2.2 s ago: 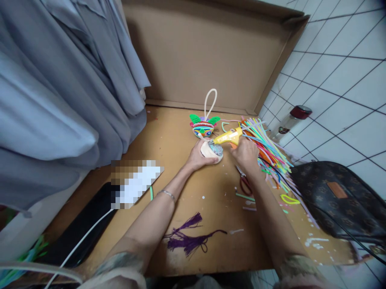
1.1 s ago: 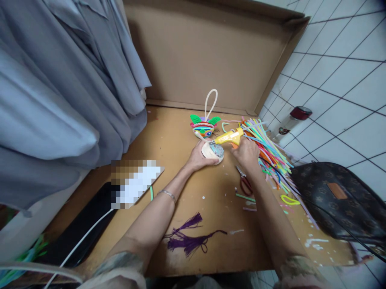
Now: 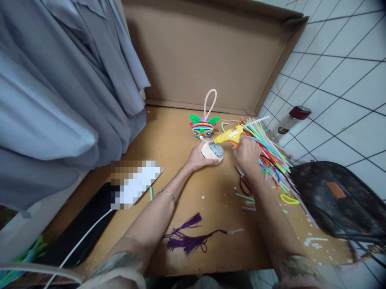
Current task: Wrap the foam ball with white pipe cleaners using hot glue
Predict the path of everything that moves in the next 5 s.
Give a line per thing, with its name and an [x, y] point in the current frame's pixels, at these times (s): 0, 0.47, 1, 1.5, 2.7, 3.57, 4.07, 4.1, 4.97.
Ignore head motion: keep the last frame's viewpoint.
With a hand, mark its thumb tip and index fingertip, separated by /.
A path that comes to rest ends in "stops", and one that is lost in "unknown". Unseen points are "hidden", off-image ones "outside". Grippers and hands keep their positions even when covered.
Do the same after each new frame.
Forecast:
yellow hot glue gun: [230, 135] [231, 136] [231, 135] [232, 135] [240, 159] [248, 162] stops
white pipe cleaner: [202, 138] [203, 139] [204, 141] [204, 141] [200, 138] [215, 150] [239, 145] [239, 145] [235, 148]
right hand: [235, 144]/[240, 140] [236, 145]/[241, 141] [236, 144]/[241, 140] [236, 144]/[241, 141] [238, 163]/[247, 163] [208, 148]/[205, 140] [219, 146]/[216, 149] [219, 146]/[216, 149] [217, 151]/[214, 153]

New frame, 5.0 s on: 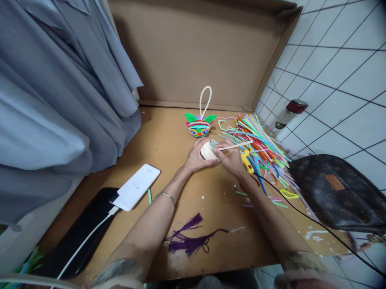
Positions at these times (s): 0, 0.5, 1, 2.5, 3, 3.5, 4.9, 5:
yellow hot glue gun: [246, 160] [246, 160] [246, 160] [246, 160] [246, 160] [237, 156] [229, 131] [228, 131]
white pipe cleaner: [233, 146] [233, 146] [233, 146] [218, 149] [205, 134] [188, 127] hidden hidden
left hand: [216, 161]/[212, 141] [215, 161]/[212, 141] [215, 160]/[212, 142] [215, 158]/[207, 139] [214, 159]/[206, 139] [210, 151]/[198, 136] [212, 159]/[206, 138] [213, 159]/[206, 138]
right hand: [215, 149]/[212, 152] [214, 149]/[212, 153] [214, 148]/[212, 152] [213, 148]/[211, 143] [217, 147]/[216, 144] [242, 146]/[243, 146] [228, 139]/[235, 138] [228, 140]/[234, 138]

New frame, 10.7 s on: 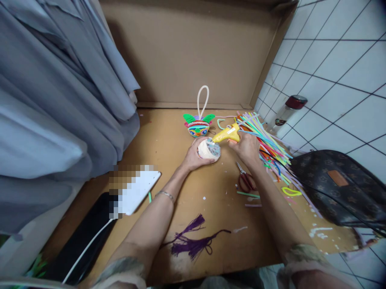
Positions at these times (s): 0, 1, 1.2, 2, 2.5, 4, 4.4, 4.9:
yellow hot glue gun: [227, 133] [227, 133] [227, 134] [232, 147] hidden [243, 158] stops
white pipe cleaner: hidden hidden hidden hidden [232, 139] [227, 161] [225, 162] [208, 148]
right hand: [231, 141]/[235, 140] [230, 141]/[234, 139] [229, 142]/[233, 140] [232, 145]/[242, 140] [218, 142]/[215, 144] [216, 155]/[213, 156] [214, 156]/[211, 155] [214, 161]/[218, 145]

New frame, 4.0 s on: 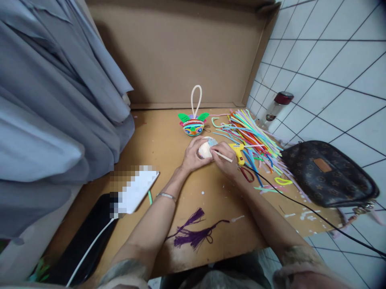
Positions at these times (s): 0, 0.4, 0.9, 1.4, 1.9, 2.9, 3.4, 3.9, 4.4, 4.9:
foam ball partly wrapped in white: [207, 149] [208, 149] [208, 148] [208, 147] [206, 148] [200, 144] [203, 144] stops
yellow hot glue gun: [238, 153] [238, 153] [238, 153] [238, 153] [238, 153] [237, 139] [224, 124] [219, 125] stops
white pipe cleaner: [223, 156] [221, 157] [204, 145] [201, 141] hidden hidden hidden hidden hidden hidden
left hand: [213, 158]/[208, 141] [214, 162]/[208, 141] [214, 157]/[203, 138] [213, 158]/[203, 138] [214, 160]/[201, 139] [208, 153]/[194, 135] [211, 156]/[199, 134] stops
right hand: [212, 150]/[209, 152] [210, 152]/[207, 151] [210, 156]/[214, 141] [210, 156]/[213, 142] [210, 157]/[212, 142] [236, 144]/[242, 143] [223, 135]/[232, 128] [219, 135]/[228, 129] stops

